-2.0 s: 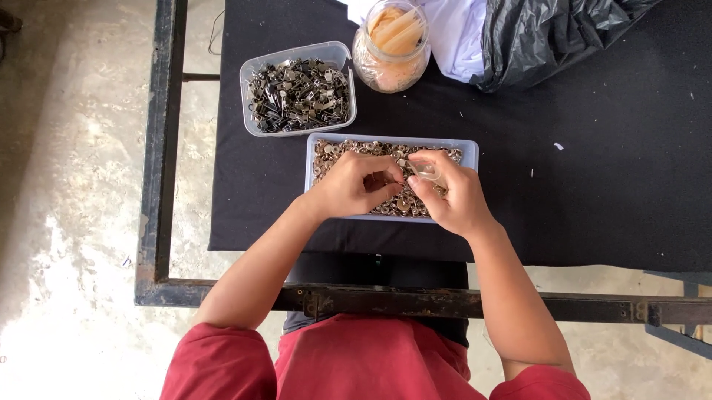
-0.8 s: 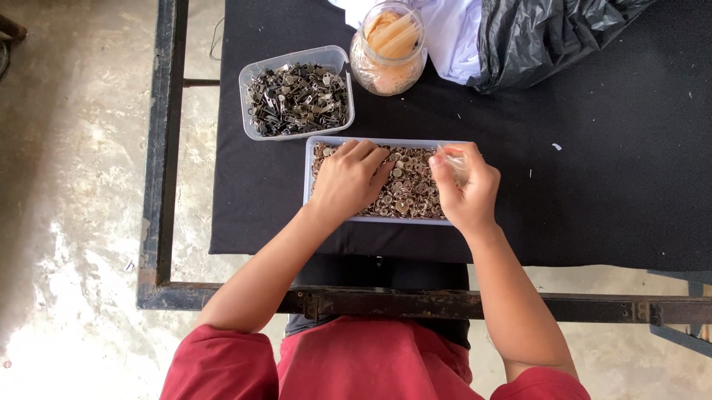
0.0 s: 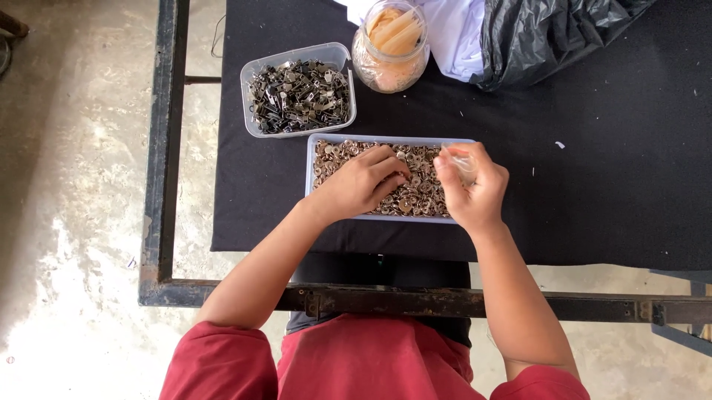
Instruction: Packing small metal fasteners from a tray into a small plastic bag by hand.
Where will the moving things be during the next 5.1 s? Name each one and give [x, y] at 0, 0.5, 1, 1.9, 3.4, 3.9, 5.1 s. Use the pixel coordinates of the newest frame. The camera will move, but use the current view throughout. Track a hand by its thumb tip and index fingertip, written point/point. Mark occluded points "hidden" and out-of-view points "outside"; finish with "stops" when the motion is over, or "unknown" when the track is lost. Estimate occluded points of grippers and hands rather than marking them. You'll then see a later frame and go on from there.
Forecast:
small clear plastic bag: [461, 166] [436, 178] [429, 181] [438, 171] [411, 184] [437, 177] [468, 172]
left hand: [404, 179]/[408, 174] [404, 174]/[410, 163] [402, 176]/[405, 165] [405, 178]/[411, 164] [398, 177]/[405, 177] [361, 178]/[354, 154] [414, 189]/[433, 174]
right hand: [444, 158]/[444, 158] [414, 172]/[420, 176] [404, 171]/[399, 161] [406, 176]/[413, 165] [394, 186]/[401, 181] [411, 174]/[411, 172] [443, 160]/[438, 153]

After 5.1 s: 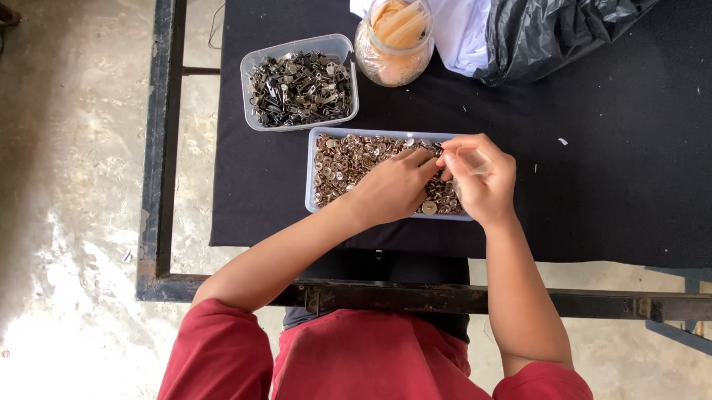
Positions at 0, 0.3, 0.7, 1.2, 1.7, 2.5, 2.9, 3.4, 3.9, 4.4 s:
small clear plastic bag: [472, 168] [467, 167] [464, 169] [461, 168] [455, 170] [451, 172] [450, 172] [447, 172] stops
left hand: [416, 184]/[436, 169] [416, 182]/[422, 168] [389, 165]/[390, 150] [378, 160]/[386, 152] [386, 171]/[381, 169] [386, 161]/[389, 158] [381, 167]/[387, 159] [379, 167]/[383, 161] stops
right hand: [447, 155]/[442, 148] [442, 157]/[434, 152] [443, 154]/[436, 151] [437, 155]/[433, 152] [434, 159]/[428, 156] [430, 160]/[425, 157] stops

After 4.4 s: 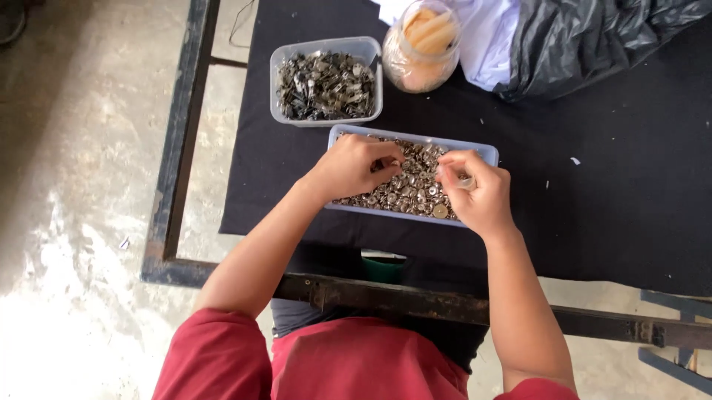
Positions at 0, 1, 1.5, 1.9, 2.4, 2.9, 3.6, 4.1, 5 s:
small clear plastic bag: [462, 180] [461, 176] [443, 177] [448, 180] [456, 183] [469, 172] [457, 172] [455, 181] [437, 177]
left hand: [397, 170]/[400, 164] [391, 153]/[401, 147] [399, 165]/[404, 145] [396, 162]/[409, 150] [399, 162]/[406, 161] [399, 164]/[401, 158] [397, 167]/[396, 161] [398, 166]/[399, 164] [425, 172]/[426, 169]
right hand: [444, 166]/[440, 164] [444, 159]/[441, 156] [427, 166]/[423, 152] [427, 173]/[422, 161] [432, 178]/[430, 160] [448, 179]/[445, 157] [440, 172]/[432, 154] [431, 177]/[430, 159] [425, 178]/[426, 160]

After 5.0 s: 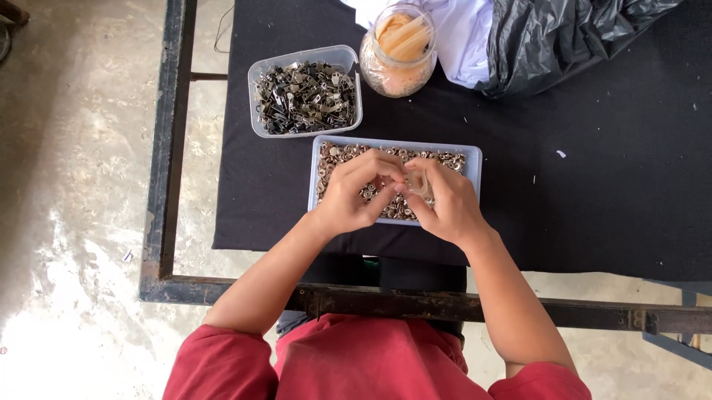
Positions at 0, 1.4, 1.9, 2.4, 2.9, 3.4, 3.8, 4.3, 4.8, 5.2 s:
small clear plastic bag: [418, 184] [437, 181] [454, 167] [473, 159] [467, 159] [459, 159] [457, 165] [455, 164] [447, 169] [428, 177]
left hand: [403, 183]/[403, 180] [407, 186]/[412, 179] [392, 169]/[410, 171] [430, 192]/[435, 174] [422, 185]/[421, 183] [417, 185]/[416, 180] [412, 182]/[423, 180] [409, 178]/[425, 172] [414, 163]/[425, 161] [425, 166]/[431, 162]
right hand: [407, 185]/[407, 168] [420, 175]/[423, 167] [439, 162]/[446, 151] [464, 151]/[456, 151] [456, 154]/[449, 159] [448, 158]/[441, 161] [441, 162]/[441, 162] [440, 160]/[439, 158] [432, 167]/[434, 165] [419, 173]/[425, 170]

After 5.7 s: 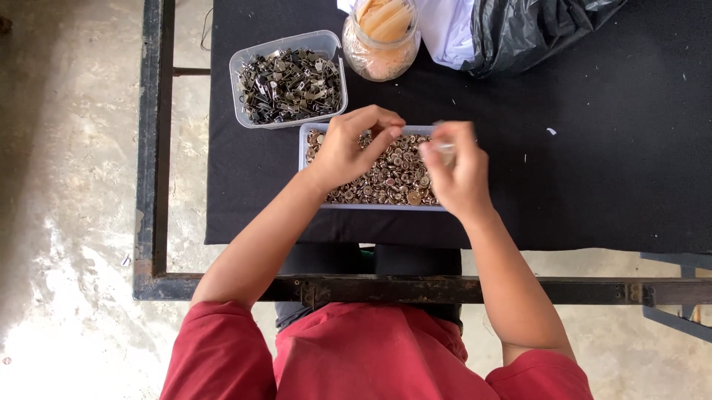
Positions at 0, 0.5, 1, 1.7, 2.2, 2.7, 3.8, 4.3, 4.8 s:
small clear plastic bag: [443, 150] [412, 147] [362, 155] [369, 157] stops
left hand: [400, 130]/[403, 129] [418, 176]/[415, 133] [368, 170]/[373, 149] [378, 168]/[375, 154] stops
right hand: [426, 145]/[433, 138] [403, 168]/[419, 131] [406, 158]/[406, 150] [402, 162]/[391, 159] [415, 158]/[396, 144] [391, 164]/[387, 144] [400, 160]/[394, 155] stops

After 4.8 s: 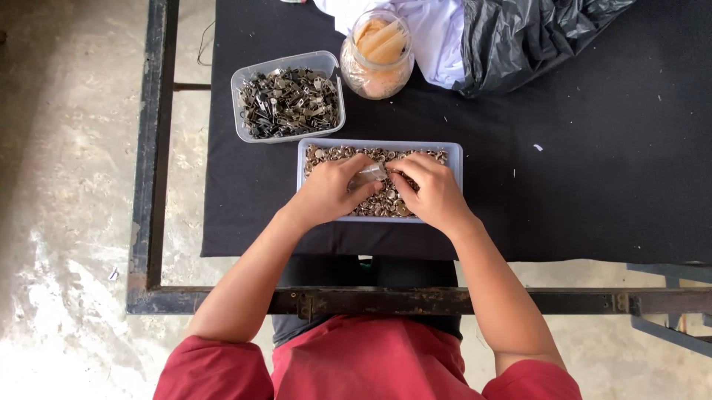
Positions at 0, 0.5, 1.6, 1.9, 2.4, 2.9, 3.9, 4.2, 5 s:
small clear plastic bag: [370, 174] [371, 173] [370, 175] [380, 178] [385, 183] [384, 192] [374, 178] [373, 177] [375, 187]
left hand: [378, 187]/[375, 172] [377, 186]/[374, 172] [378, 188]/[374, 171] [386, 191]/[386, 176] [399, 195]/[399, 178] [395, 201]/[393, 182] [383, 188]/[382, 171] [383, 187]/[382, 170] [385, 195]/[387, 178]
right hand: [393, 174]/[386, 169] [393, 173]/[387, 167] [395, 170]/[398, 170] [408, 166]/[403, 165] [404, 179]/[404, 173] [401, 186]/[409, 185] [392, 178]/[386, 173] [399, 170]/[392, 165] [392, 180]/[387, 181]

